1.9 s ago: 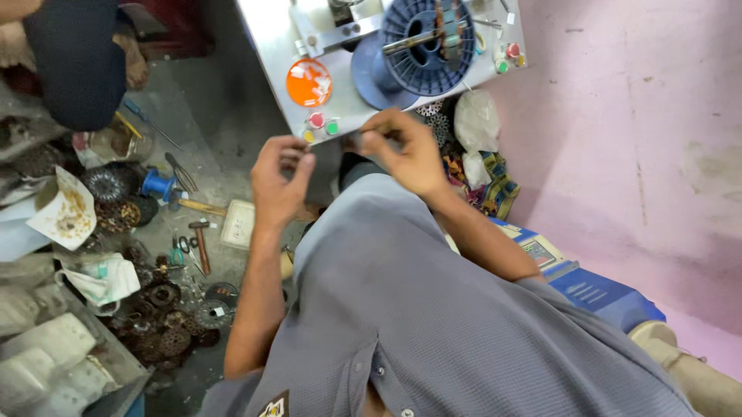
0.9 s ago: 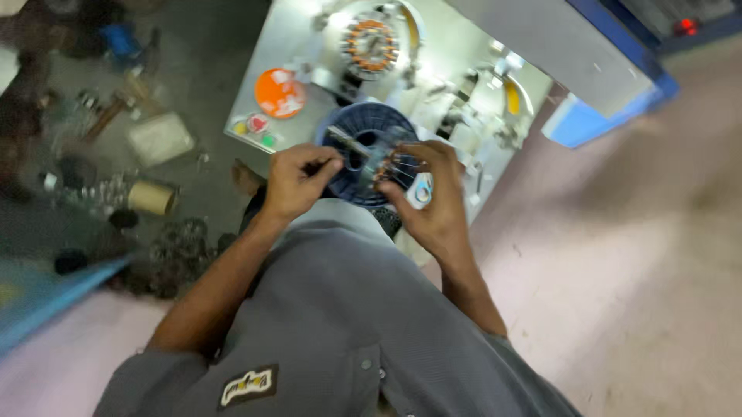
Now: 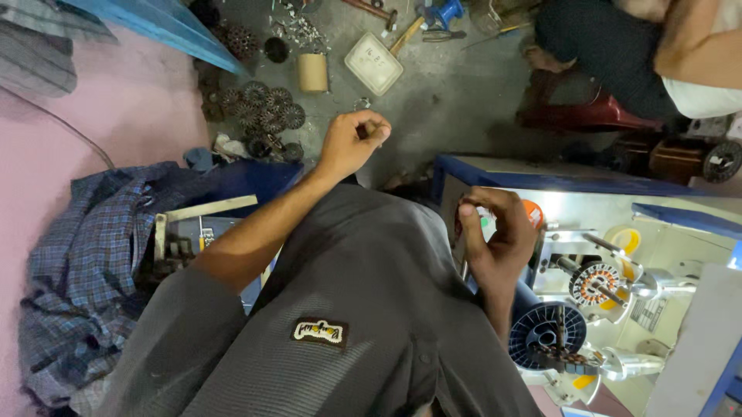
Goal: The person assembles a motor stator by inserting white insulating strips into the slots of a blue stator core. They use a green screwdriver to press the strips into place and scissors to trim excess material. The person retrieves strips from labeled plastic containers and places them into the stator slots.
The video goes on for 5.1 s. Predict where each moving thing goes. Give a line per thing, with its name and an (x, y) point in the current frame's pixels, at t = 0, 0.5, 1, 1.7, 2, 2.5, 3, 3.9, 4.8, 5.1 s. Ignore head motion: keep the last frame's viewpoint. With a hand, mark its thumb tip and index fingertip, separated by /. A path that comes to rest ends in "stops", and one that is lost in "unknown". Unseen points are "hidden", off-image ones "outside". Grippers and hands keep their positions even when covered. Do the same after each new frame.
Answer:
plastic container of strips labeled 16-BS: (373, 65) (373, 65) (373, 65) (307, 55) (296, 68) (294, 76) (298, 74) (438, 212) (523, 282) (565, 287)
translucent lid labeled 16-BS: (373, 63) (373, 63) (373, 63) (307, 53) (296, 66) (295, 75) (299, 73) (438, 210) (523, 280) (564, 285)
left hand: (386, 129)/(386, 131) (349, 148)/(349, 144) (337, 146)/(335, 143) (318, 118)/(317, 119) (311, 118)/(311, 121) (304, 126)/(304, 129) (301, 129)/(301, 131) (438, 152)/(437, 153) (576, 266)/(575, 268) (616, 264)/(605, 269)
right hand: (466, 204)/(475, 196) (401, 185)/(408, 166) (411, 128)/(417, 118) (322, 70)/(348, 52) (319, 81)/(349, 63) (316, 93)/(332, 94) (317, 92)/(339, 82) (452, 246)/(453, 244) (638, 292)/(629, 301) (688, 299)/(688, 311)

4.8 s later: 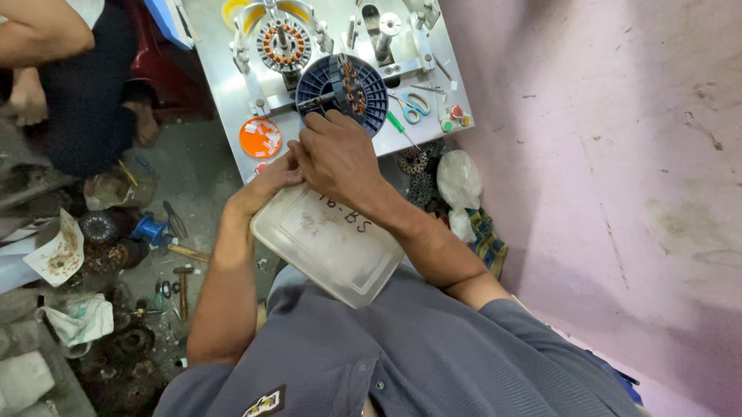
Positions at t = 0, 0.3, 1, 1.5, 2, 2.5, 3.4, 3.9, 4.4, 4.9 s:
plastic container of strips labeled 16-BS: (328, 243) (314, 210) (245, 161) (340, 139) outside outside outside outside outside outside
translucent lid labeled 16-BS: (328, 239) (314, 206) (387, 191) (358, 165) (392, 5) outside outside outside outside outside
white insulating strip: hidden hidden hidden hidden hidden hidden hidden hidden outside (264, 46)
left hand: (299, 178)/(316, 149) (279, 145)/(302, 129) (173, 147)/(187, 96) (261, 114)/(269, 49) outside outside outside outside (245, 2)/outside (253, 46)/(251, 35)
right hand: (294, 145)/(310, 150) (269, 122)/(286, 119) (450, 140)/(458, 129) (437, 120)/(440, 110) outside outside outside outside outside (275, 49)/(274, 41)

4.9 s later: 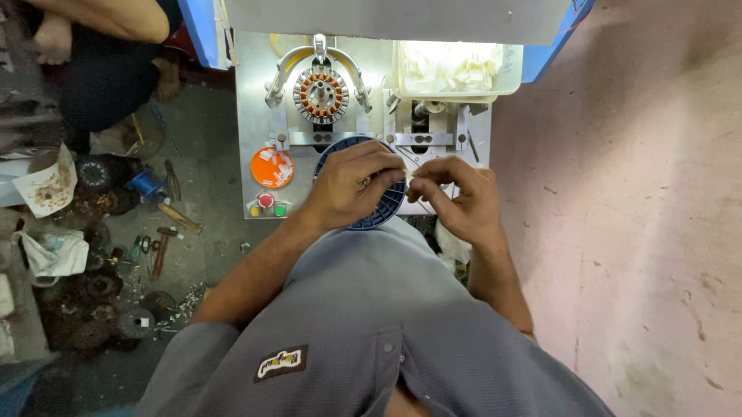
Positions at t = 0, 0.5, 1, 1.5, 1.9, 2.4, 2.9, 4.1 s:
blue stator core with copper windings and shaft: (444, 185) (444, 185) (444, 185) (384, 170) (391, 157) (394, 178) stops
white insulating strip: (408, 177) (394, 183) (382, 192) (392, 168) (398, 168) (405, 179) stops
left hand: (399, 175)/(401, 167) (385, 189)/(383, 177) (375, 198)/(373, 193) (373, 176)/(374, 162) (382, 176)/(384, 166) (382, 181)/(389, 175) (384, 184)/(389, 177) (388, 185)/(391, 178)
right hand: (415, 180)/(418, 173) (400, 193)/(406, 183) (383, 197)/(387, 175) (396, 173)/(396, 161) (401, 165)/(404, 162) (413, 183)/(416, 170) (410, 189)/(413, 182) (408, 184)/(411, 177)

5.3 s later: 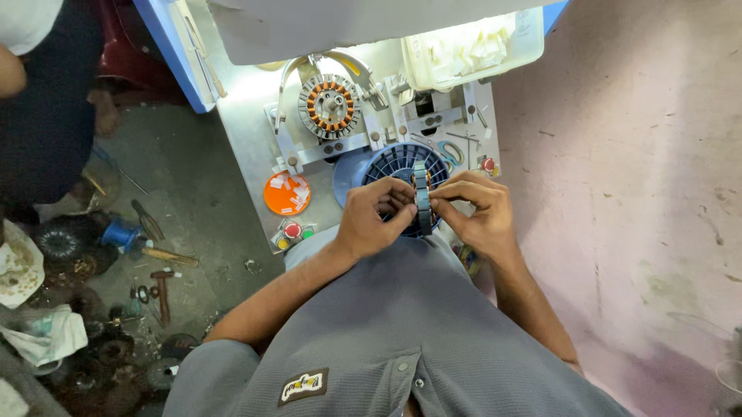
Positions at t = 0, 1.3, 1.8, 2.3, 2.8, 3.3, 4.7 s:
blue stator core with copper windings and shaft: (422, 197) (425, 186) (424, 188) (423, 202) (430, 203) (434, 190) (441, 389)
plastic container of strips labeled 16-BS: (472, 49) (472, 49) (472, 49) (472, 49) (472, 49) (496, 32) outside
translucent lid labeled 16-BS: (470, 58) (470, 58) (470, 58) (470, 58) (470, 58) (529, 44) outside
left hand: (414, 207)/(413, 193) (413, 200)/(411, 182) (410, 194)/(409, 187) (415, 203)/(407, 202) (409, 193)/(410, 194) (406, 207)/(405, 207) outside
right hand: (432, 200)/(432, 192) (430, 192)/(434, 184) (427, 201)/(431, 190) (438, 203)/(438, 196) (526, 74)/(527, 63) (530, 50)/(490, 39) outside

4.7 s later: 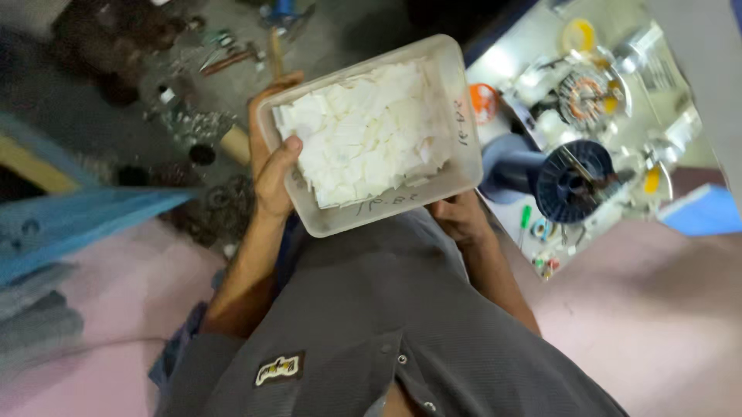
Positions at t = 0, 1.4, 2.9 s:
plastic container of strips labeled 16-BS: (371, 136) (292, 89) (281, 20)
translucent lid labeled 16-BS: (373, 142) (291, 87) (280, 17)
left hand: (295, 142)/(288, 88) (186, 49)/(204, 24) (218, 30)/(241, 24)
right hand: (437, 209)/(426, 158) (349, 13)/outside (304, 28)/(327, 7)

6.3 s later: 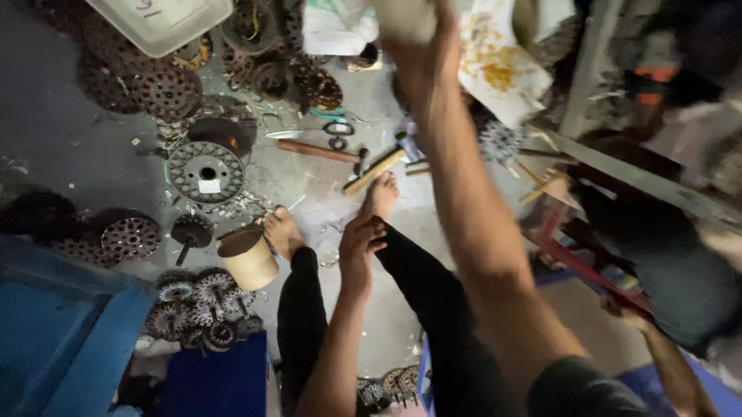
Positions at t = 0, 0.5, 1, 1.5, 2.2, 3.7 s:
lidded plastic container labeled 15-BS: hidden (583, 341) outside outside outside outside
left hand: (369, 231)/(368, 217) (584, 316)/(570, 227) outside outside outside outside

